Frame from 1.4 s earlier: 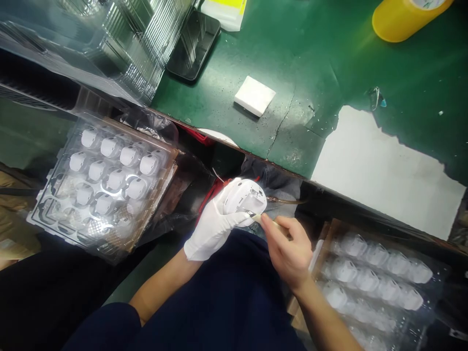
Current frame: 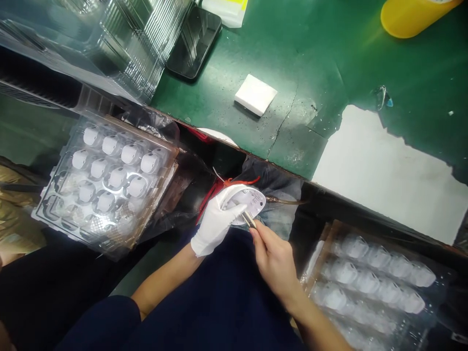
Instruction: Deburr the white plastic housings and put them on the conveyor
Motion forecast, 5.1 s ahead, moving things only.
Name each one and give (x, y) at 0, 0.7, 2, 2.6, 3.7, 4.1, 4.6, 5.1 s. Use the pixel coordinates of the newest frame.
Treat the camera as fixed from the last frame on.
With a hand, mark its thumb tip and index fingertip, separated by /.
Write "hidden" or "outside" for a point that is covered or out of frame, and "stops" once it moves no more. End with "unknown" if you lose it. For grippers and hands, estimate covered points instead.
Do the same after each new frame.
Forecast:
white plastic housing: (244, 204) (230, 191) hidden (198, 190) hidden hidden hidden hidden
metal utility knife: (249, 220) (263, 225) (244, 234) (320, 132) stops
orange air blow gun: (233, 183) (233, 183) (233, 183) (233, 183) (247, 190) (278, 223) (277, 218) (283, 221)
left hand: (250, 203)/(248, 189) (209, 183)/(237, 173) unknown
right hand: (254, 229)/(246, 226) (264, 227)/(253, 227) (250, 240)/(240, 221) (316, 134)/(324, 126) (261, 193)/(256, 188) (294, 229)/(280, 224) (298, 230)/(285, 232) (301, 228)/(288, 232)

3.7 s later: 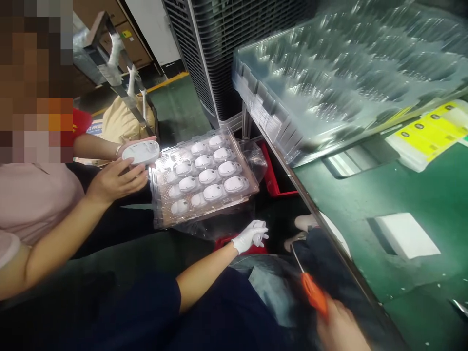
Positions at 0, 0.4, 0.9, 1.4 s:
orange air blow gun: (314, 293) outside outside outside
left hand: (267, 227)/(265, 223) (276, 231)/(276, 229) (285, 241)/(285, 234) (293, 248)/(293, 240)
right hand: (323, 308)/(315, 293) outside outside outside

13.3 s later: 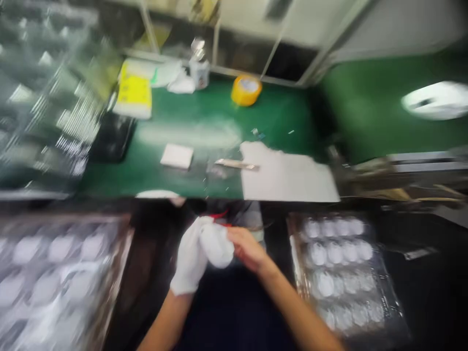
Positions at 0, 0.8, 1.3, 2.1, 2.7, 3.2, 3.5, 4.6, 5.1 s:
white plastic housing: (217, 245) (210, 240) (218, 254) (221, 246) (224, 250) (267, 277) (355, 273) hidden hidden
white plastic housing: (437, 100) hidden hidden hidden hidden hidden hidden outside (290, 201)
left hand: (208, 218)/(209, 222) (214, 248)/(206, 231) (214, 239)/(216, 228) (202, 227)/(213, 226) (208, 228)/(216, 227) (261, 266)/(262, 259) (252, 254)/(244, 244) unknown
right hand: (220, 236)/(213, 241) (217, 250)/(219, 233) (226, 235)/(227, 241) (226, 230)/(229, 241) (231, 231)/(229, 244) (267, 270)/(257, 257) (343, 265)/(344, 266) (424, 102)/(451, 66) unknown

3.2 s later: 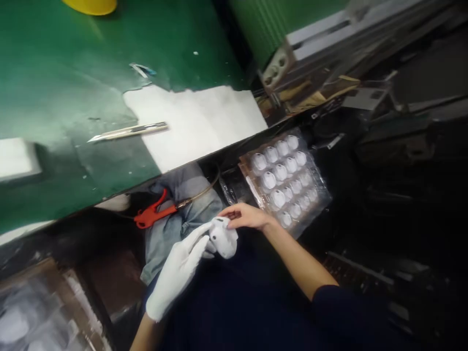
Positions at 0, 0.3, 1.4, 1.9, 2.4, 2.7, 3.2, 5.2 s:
white plastic housing: (224, 237) (304, 185) hidden hidden hidden hidden hidden hidden
white plastic housing: hidden hidden hidden (185, 157) (145, 245) (131, 253) (129, 247) (141, 249)
metal utility knife: (129, 132) (129, 132) (129, 132) (129, 132) (129, 132) (126, 128) (158, 248) (156, 213)
left hand: (210, 234)/(216, 222) (203, 223)/(200, 214) unknown
right hand: (222, 231)/(215, 220) (294, 183)/(296, 183) outside unknown

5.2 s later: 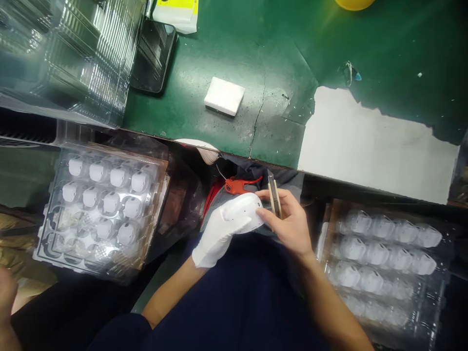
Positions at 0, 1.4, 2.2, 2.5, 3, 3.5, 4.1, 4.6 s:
white plastic housing: (244, 213) (238, 206) (239, 206) (243, 203) (236, 205) stops
metal utility knife: (274, 196) (250, 227) (279, 209) (278, 197) (270, 215) (259, 220) (251, 228) (250, 230)
left hand: (252, 216)/(252, 197) (244, 208)/(240, 192) (243, 201)/(244, 189) (255, 220)/(250, 190) (230, 192)/(243, 189) (243, 205)/(241, 192) (246, 212)/(230, 212) (245, 211)/(228, 217)
right hand: (257, 206)/(263, 194) (256, 236)/(247, 219) (268, 216)/(266, 206) (258, 205)/(264, 197) (266, 222)/(260, 205) (259, 230)/(253, 210) (257, 236)/(244, 218) (255, 239)/(243, 220)

